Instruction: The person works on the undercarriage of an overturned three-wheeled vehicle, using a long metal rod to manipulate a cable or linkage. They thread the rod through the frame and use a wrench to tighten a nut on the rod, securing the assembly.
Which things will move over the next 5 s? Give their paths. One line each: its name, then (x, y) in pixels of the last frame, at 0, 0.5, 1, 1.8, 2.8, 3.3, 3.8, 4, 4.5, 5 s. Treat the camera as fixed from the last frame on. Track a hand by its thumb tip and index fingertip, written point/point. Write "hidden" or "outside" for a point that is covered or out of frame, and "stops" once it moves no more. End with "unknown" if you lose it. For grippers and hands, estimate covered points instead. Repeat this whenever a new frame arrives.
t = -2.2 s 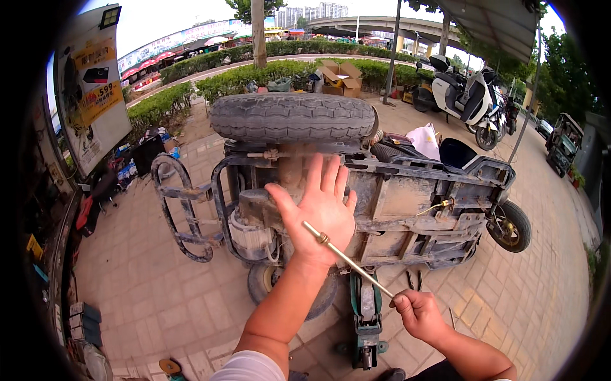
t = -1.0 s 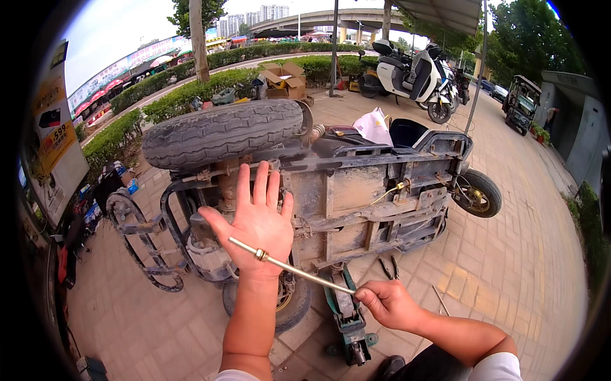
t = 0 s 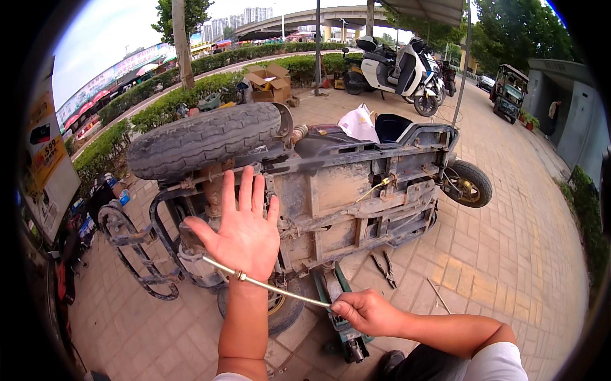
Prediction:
long brass-colored threaded rod: (301, 298) (311, 272) (318, 265) (313, 271) (302, 291) (301, 298) (304, 292) (317, 266) (323, 259) (319, 267)
pair of brass nuts: (241, 275) (262, 238) (271, 227) (266, 238) (253, 274) (253, 284) (263, 274) (283, 239) (290, 230) (285, 245)
left hand: (178, 222)/(231, 169) (187, 217)/(237, 169) (185, 219)/(236, 168) (189, 218)/(240, 169) (194, 214)/(250, 167) (198, 215)/(254, 168) (200, 215)/(254, 170) (201, 215)/(257, 168) (208, 216)/(264, 170) (209, 216)/(269, 169)
right hand: (335, 300)/(341, 307) (335, 297)/(338, 305) (339, 293)/(341, 300) (339, 292)/(339, 301) (336, 293)/(338, 306) (334, 293)/(337, 304) (335, 291)/(336, 303) (336, 288)/(337, 303) (335, 290)/(338, 301) (340, 284)/(341, 297)

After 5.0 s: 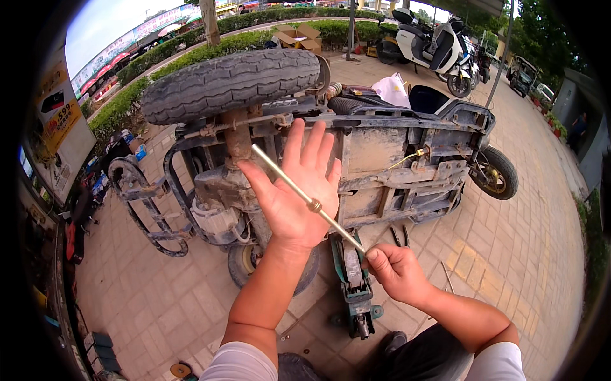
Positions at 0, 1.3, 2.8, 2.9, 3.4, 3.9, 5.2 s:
long brass-colored threaded rod: (346, 234) (342, 243) (364, 218) (378, 218) (388, 215) (399, 242) (371, 308)
pair of brass nuts: (314, 206) (314, 219) (356, 189) (370, 188) (376, 183) (385, 213) (350, 313)
left hand: (230, 167)/(303, 119) (240, 164)/(313, 121) (274, 160)/(339, 142) (320, 176)/(351, 160) (349, 180)/(346, 157) (317, 217)/(323, 209) (302, 328)/(301, 322)
right hand: (366, 256)/(364, 270) (367, 254)/(362, 269) (380, 236)/(370, 251) (389, 233)/(379, 250) (395, 231)/(385, 252) (402, 251)/(400, 270) (377, 307)/(385, 305)

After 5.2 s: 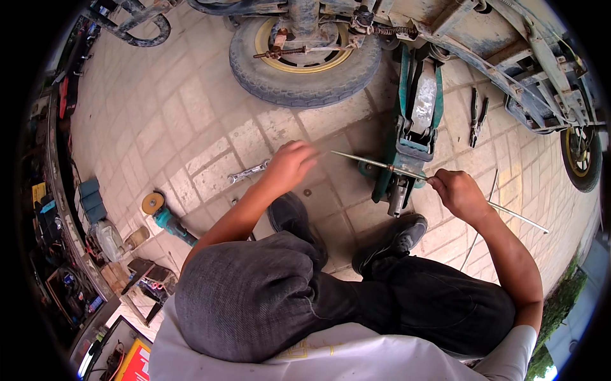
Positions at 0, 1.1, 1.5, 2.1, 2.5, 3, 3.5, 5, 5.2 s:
long brass-colored threaded rod: (422, 177) (415, 179) (412, 179) (412, 179) (412, 178) (414, 170) (548, 38) hidden hidden
pair of brass nuts: (390, 168) (380, 170) (380, 172) (379, 172) (378, 170) (380, 155) outside hidden hidden
thin coil spring: hidden (354, 164) (356, 167) (357, 167) (358, 165) (358, 146) hidden hidden hidden
left hand: (313, 162)/(316, 152) (273, 169)/(273, 159) (280, 172)/(280, 164) (311, 157)/(311, 153) (312, 159)/(313, 155) (324, 130)/(328, 116) unknown
right hand: (431, 182)/(440, 185) (423, 183)/(431, 186) (422, 184)/(431, 186) (421, 183)/(430, 185) (419, 183)/(429, 186) (425, 172)/(426, 179) (556, 52)/(554, 65) unknown

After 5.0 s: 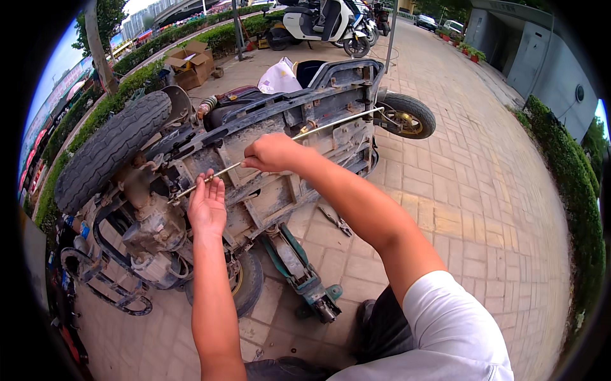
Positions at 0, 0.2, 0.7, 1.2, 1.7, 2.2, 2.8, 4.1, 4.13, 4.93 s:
long brass-colored threaded rod: (296, 136) (295, 136) (279, 149) (275, 149) (276, 142) (278, 146) (285, 152) (266, 144) stops
pair of brass nuts: hidden hidden (211, 178) (223, 174) (227, 169) (227, 171) (230, 174) (198, 186) (197, 185) (204, 182)
thin coil spring: (187, 190) (189, 189) (192, 189) (211, 181) (210, 179) (211, 180) (211, 182) (186, 194) (185, 193) (190, 192)
left hand: (196, 179)/(202, 174) (195, 179)/(201, 174) (201, 179)/(204, 174) (198, 181)/(203, 176) (187, 195)/(191, 187) (188, 196)/(191, 188) (186, 196)/(192, 190) (177, 200)/(185, 197) (177, 200)/(185, 197) (194, 192)/(199, 186)
right hand: (244, 168)/(253, 161) (247, 165)/(254, 157) (303, 146)/(318, 138) (313, 136)/(330, 129) (313, 127)/(331, 118) (318, 132)/(336, 124) (325, 142)/(343, 138) (286, 137)/(303, 130) stops

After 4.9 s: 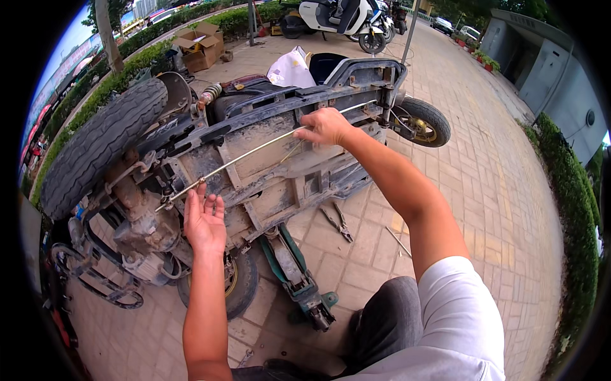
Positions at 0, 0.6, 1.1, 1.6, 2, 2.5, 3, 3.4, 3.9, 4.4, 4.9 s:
long brass-colored threaded rod: (272, 141) (269, 143) (261, 146) (276, 144) (253, 148) stops
pair of brass nuts: (201, 180) (212, 173) (211, 173) (208, 176) stops
small silver nut: hidden hidden hidden hidden hidden (183, 267) (161, 202) (161, 201) (160, 203) (159, 200) (154, 200)
left hand: (190, 192)/(196, 185) (210, 196)/(216, 189) (228, 204)/(238, 200) (247, 347)/(243, 347) (271, 349)/(266, 346) (183, 274)/(185, 266) (155, 200)/(159, 204) (156, 199)/(159, 203) (160, 205)/(157, 197) (151, 202)/(148, 191) (151, 204)/(151, 196)
right hand: (295, 136)/(312, 129) (298, 129)/(305, 116) (283, 136)/(289, 127) (277, 190)/(279, 172) (292, 192)/(298, 180) (264, 188)/(270, 178) (258, 191)/(264, 179) (270, 193)/(275, 183) (271, 198)/(275, 188) (287, 211)/(291, 201) (366, 321)/(369, 328)

